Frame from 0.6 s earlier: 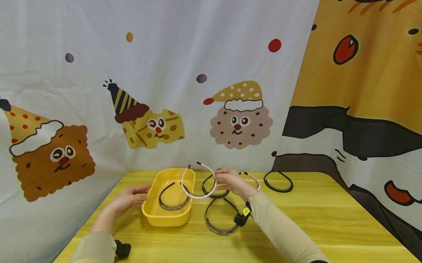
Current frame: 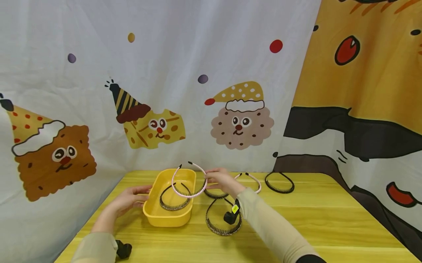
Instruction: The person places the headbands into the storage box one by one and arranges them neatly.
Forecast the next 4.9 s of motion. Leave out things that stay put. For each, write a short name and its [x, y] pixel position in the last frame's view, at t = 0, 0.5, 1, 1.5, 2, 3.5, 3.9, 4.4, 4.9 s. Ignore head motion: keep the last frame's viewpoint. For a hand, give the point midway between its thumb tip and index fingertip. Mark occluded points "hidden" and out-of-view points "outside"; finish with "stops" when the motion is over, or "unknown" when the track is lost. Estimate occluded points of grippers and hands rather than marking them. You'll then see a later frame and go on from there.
pink headband: [189, 180] [181, 180] [178, 182] [175, 183] [174, 186] [176, 194] stops
right hand: [205, 176] [196, 176] [191, 178] [187, 178] [185, 180] [193, 175] [199, 174] [212, 178] [229, 187]

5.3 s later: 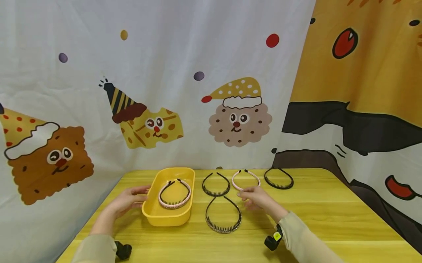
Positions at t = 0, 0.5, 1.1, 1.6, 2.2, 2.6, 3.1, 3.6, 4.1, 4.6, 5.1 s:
dark toothed headband with decorated top: [223, 215] [223, 215] [223, 215] [223, 215] [225, 218] [225, 217] [228, 218] [229, 218] [231, 217] [231, 214] [232, 208]
right hand: [240, 194] [240, 204] [238, 210] [237, 212] [238, 212] [239, 211] [241, 210] [242, 209] [244, 207] [244, 203] [246, 199]

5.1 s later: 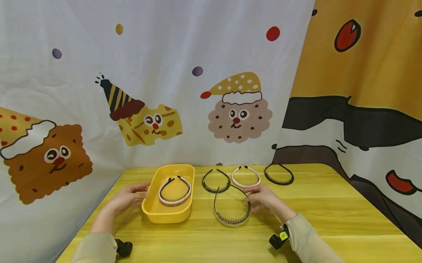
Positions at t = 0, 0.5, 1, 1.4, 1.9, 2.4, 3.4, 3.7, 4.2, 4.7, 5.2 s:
dark toothed headband with decorated top: [232, 205] [234, 195] [234, 189] [232, 186] [228, 185] [224, 184] [210, 181] [205, 179] [197, 176] [192, 174] [186, 170]
right hand: [246, 196] [249, 187] [249, 180] [248, 178] [243, 177] [238, 176] [223, 172] [220, 172] [212, 168] [206, 166] [200, 163]

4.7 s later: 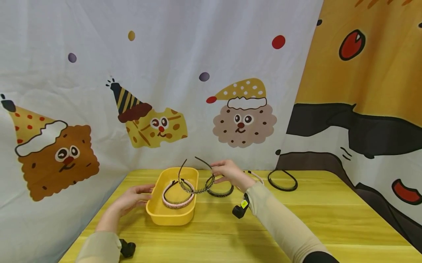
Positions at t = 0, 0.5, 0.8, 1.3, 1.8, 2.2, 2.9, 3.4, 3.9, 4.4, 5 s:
dark toothed headband with decorated top: [196, 176] [190, 173] [187, 172] [184, 172] [181, 175] [180, 178] [178, 180] [177, 184] [178, 185] [178, 191] [178, 191]
right hand: [211, 169] [205, 165] [201, 165] [198, 165] [195, 169] [194, 171] [191, 173] [188, 176] [188, 177] [189, 177] [195, 172]

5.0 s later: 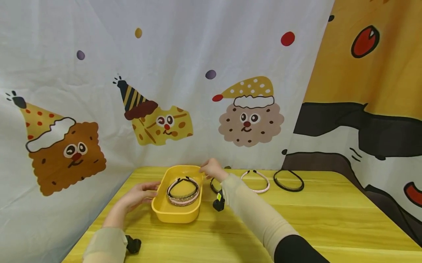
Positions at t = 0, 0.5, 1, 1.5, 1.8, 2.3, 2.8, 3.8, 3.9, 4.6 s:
right hand: [200, 170] [212, 162] [231, 160] [253, 160] [266, 158] [285, 163] [299, 169] [305, 183] [304, 184] [303, 188]

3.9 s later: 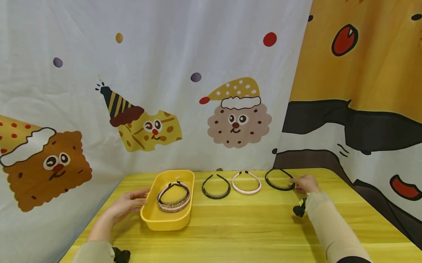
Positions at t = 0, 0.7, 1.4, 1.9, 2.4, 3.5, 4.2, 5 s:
right hand: [295, 182] [294, 187] [298, 186] [304, 182] [304, 177] [299, 179] [298, 178] [291, 175]

